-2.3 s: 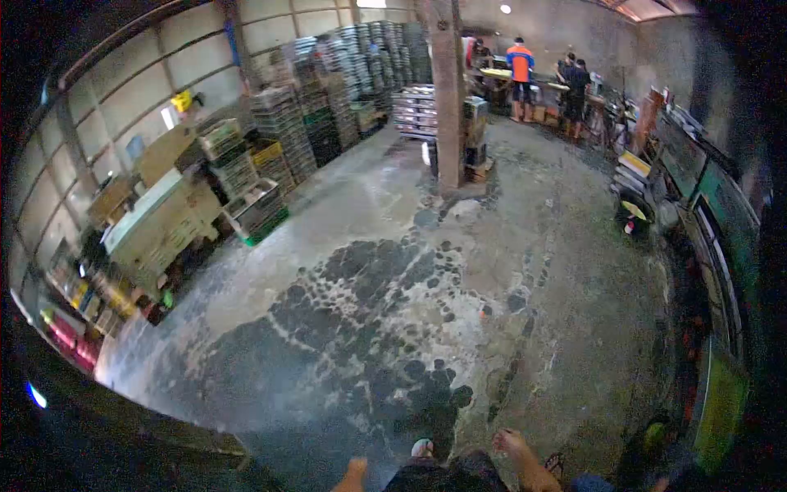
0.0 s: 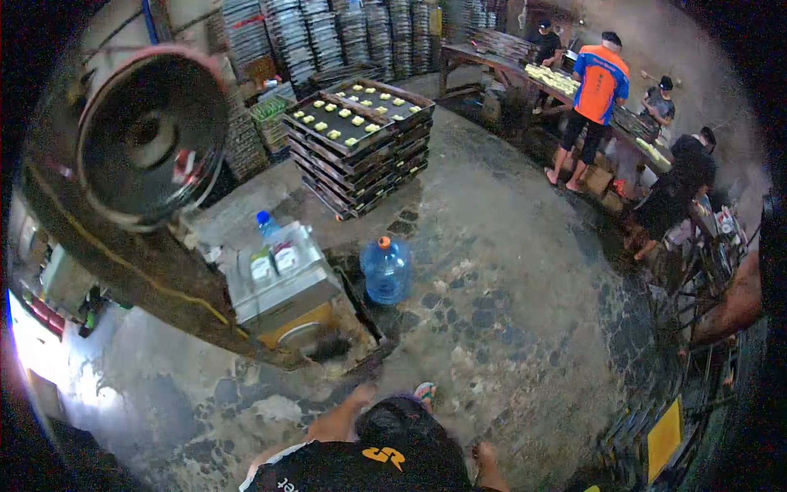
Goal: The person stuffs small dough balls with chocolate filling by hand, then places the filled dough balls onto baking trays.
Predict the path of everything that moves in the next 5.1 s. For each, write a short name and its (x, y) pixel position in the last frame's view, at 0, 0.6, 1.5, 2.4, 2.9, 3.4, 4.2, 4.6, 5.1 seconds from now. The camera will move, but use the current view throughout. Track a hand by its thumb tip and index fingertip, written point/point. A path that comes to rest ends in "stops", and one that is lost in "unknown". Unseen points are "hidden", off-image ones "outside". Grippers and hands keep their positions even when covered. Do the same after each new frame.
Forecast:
yellow dough ball: hidden hidden hidden hidden hidden (523, 72) (512, 68) (507, 65) hidden
left hand: (388, 394)/(386, 383) (472, 270)/(465, 272) (483, 105)/(481, 110) (463, 94)/(461, 96) (504, 57)/(504, 59) (512, 63)/(512, 63) (496, 62)/(496, 62) (495, 59)/(495, 59) (528, 70)/(530, 70)
right hand: (489, 436)/(485, 438) (555, 295)/(551, 300) (537, 175)/(537, 179) (496, 93)/(497, 96) (524, 69)/(526, 71) (521, 67)/(523, 68) (503, 63)/(504, 63) (507, 60)/(509, 60) (528, 74)/(529, 75)

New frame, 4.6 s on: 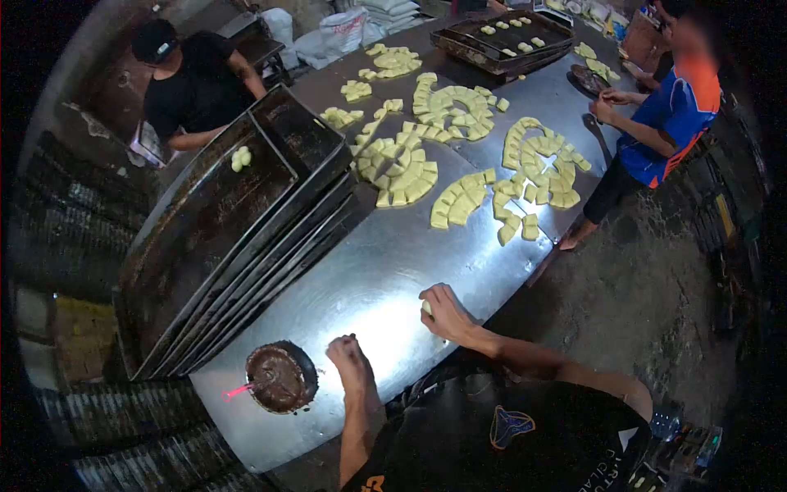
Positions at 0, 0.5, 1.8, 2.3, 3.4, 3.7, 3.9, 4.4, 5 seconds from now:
yellow dough ball: (427, 307) hidden (372, 281) stops
yellow dough ball: hidden hidden hidden hidden (415, 292) (409, 290) (385, 318) (294, 411) (289, 406)
left hand: (352, 338)/(349, 337) (442, 217)/(428, 207) (371, 361)/(365, 358) (362, 348)/(359, 347) (416, 302)/(411, 286) (411, 291)/(410, 283) (386, 321)/(381, 311) (308, 420)/(307, 413) (291, 422)/(283, 414)
right hand: (418, 308)/(418, 297) (437, 222)/(435, 214) (434, 319)/(436, 312) (429, 318)/(427, 312) (423, 332)/(423, 329) (427, 298)/(421, 287) (391, 318)/(382, 308) (304, 403)/(295, 399) (289, 397)/(288, 396)

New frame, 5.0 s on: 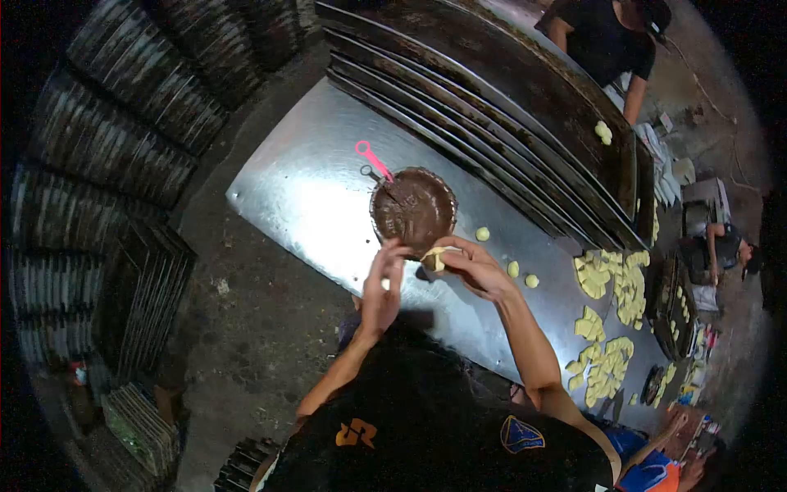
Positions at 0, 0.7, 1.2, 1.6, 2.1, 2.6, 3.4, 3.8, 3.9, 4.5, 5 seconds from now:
yellow dough ball: (531, 280) (531, 280) (531, 280) (531, 280) (533, 280) (522, 270) (444, 286) (408, 240) (415, 243) (488, 289) (511, 310)
yellow dough ball: (434, 258) (533, 313) (501, 304) (506, 310) (512, 316) (518, 322) (519, 298) stops
left hand: (401, 262)/(396, 243) (535, 325)/(545, 301) (502, 314)/(507, 295) (508, 280)/(508, 261) (527, 287)/(531, 270) (529, 277)/(525, 266) (435, 297)/(432, 286) (384, 257)/(383, 247) (383, 261)/(376, 248) (466, 278)/(469, 259) (502, 309)/(501, 292)
right hand: (443, 255)/(434, 249) (538, 324)/(541, 313) (521, 317)/(522, 311) (494, 307)/(498, 304) (497, 304)/(505, 299) (518, 322)/(528, 313) (456, 285)/(444, 276) (414, 245)/(409, 238) (418, 248)/(414, 241) (495, 308)/(497, 285) (518, 311)/(517, 304)

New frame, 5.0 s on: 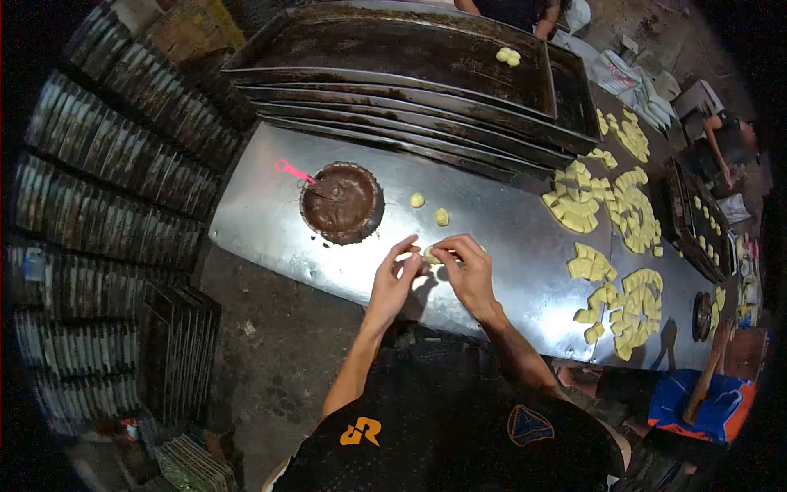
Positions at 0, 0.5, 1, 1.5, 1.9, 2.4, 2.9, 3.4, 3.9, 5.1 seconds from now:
yellow dough ball: (441, 216) (441, 216) (441, 216) (441, 216) (451, 223) (414, 256) (347, 222) (366, 239) (416, 251) hidden
yellow dough ball: (433, 256) (416, 256) (445, 262) (471, 267) (490, 270) (490, 262) stops
left hand: (419, 256)/(422, 243) (409, 258)/(403, 236) (380, 258)/(380, 248) (420, 231)/(422, 225) (453, 226)/(451, 218) (407, 260)/(405, 254) (322, 247)/(332, 242) (325, 251)/(330, 245) (396, 245)/(400, 230) (403, 226)/(398, 204)
right hand: (436, 254)/(435, 247) (433, 245)/(434, 246) (406, 270)/(405, 264) (439, 269)/(439, 259) (479, 272)/(490, 255) (420, 258)/(412, 249) (350, 227)/(342, 220) (365, 242)/(359, 235) (423, 265)/(421, 245) (416, 262)/(416, 255)

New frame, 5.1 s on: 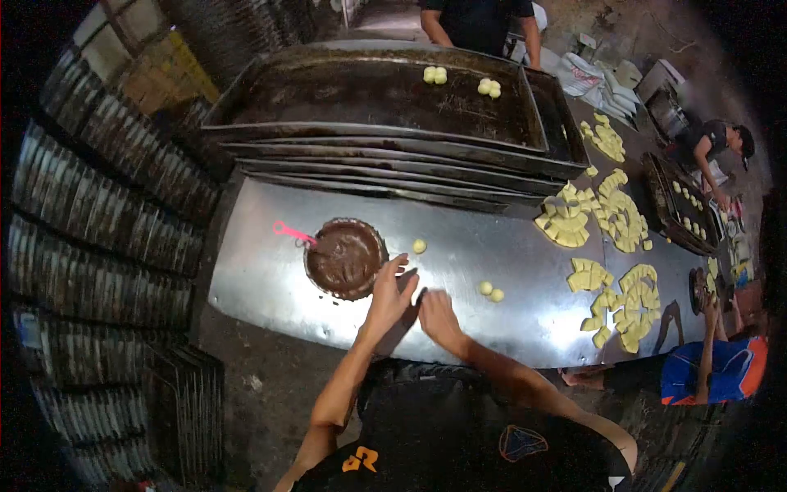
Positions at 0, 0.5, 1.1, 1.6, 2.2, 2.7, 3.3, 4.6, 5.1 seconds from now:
yellow dough ball: (419, 246) (433, 269) (451, 301) (385, 316) (349, 284) (406, 304) (441, 302) hidden hidden
left hand: (414, 278)/(406, 257) (424, 253)/(433, 240) (444, 301)/(446, 295) (370, 321)/(374, 318) (329, 307)/(322, 298) (384, 301)/(387, 285) (432, 306)/(429, 287) (403, 315)/(405, 305) (402, 311)/(402, 302)
right hand: (428, 307)/(426, 300) (447, 300)/(447, 293) (474, 305)/(474, 293) (388, 310)/(379, 308) (350, 287)/(346, 282) (423, 305)/(414, 295) (450, 305)/(449, 296) (429, 301)/(428, 296) (430, 312)/(431, 310)

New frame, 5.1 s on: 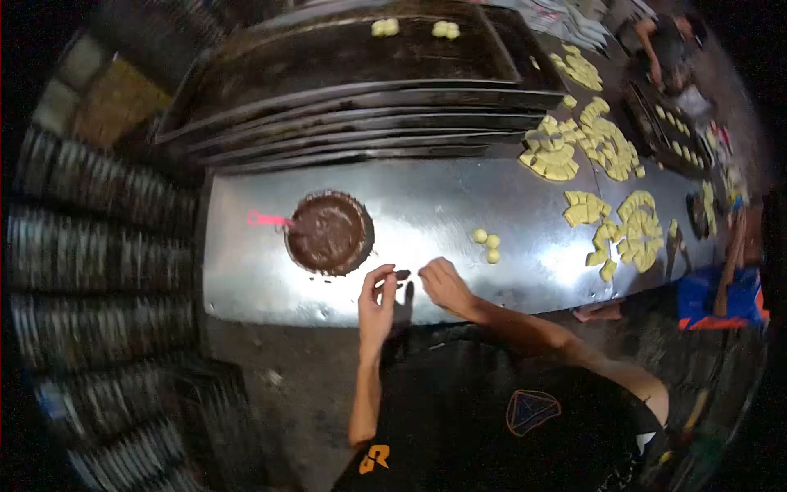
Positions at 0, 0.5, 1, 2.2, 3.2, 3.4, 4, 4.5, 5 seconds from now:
yellow dough ball: (493, 256) (493, 256) (493, 252) (455, 240) hidden hidden (470, 74) stops
yellow dough ball: (493, 241) (493, 241) (494, 241) (453, 232) hidden hidden (462, 68) stops
yellow dough ball: hidden (455, 255) (484, 246) (441, 241) hidden hidden (449, 72) stops
yellow dough ball: (480, 235) (480, 235) (481, 234) (438, 233) hidden hidden (445, 66) stops
cut yellow dough piece: hidden hidden hidden hidden hidden hidden hidden (423, 209) (418, 274)
cut yellow dough piece: hidden hidden hidden hidden hidden hidden (606, 268) (497, 237) (479, 271)
left hand: (395, 277)/(394, 268) (457, 265)/(447, 241) (479, 256)/(482, 223) (453, 265)/(427, 225) (476, 63)/(466, 56) (490, 62)/(454, 38) (533, 210)/(531, 184) (446, 210)/(436, 200) (426, 275)/(416, 263)
right hand: (427, 272)/(427, 269) (509, 239)/(509, 234) (488, 262)/(502, 240) (454, 257)/(460, 223) (494, 232)/(488, 225) (512, 245)/(507, 239) (588, 247)/(600, 244) (495, 249)/(493, 223) (478, 274)/(476, 262)

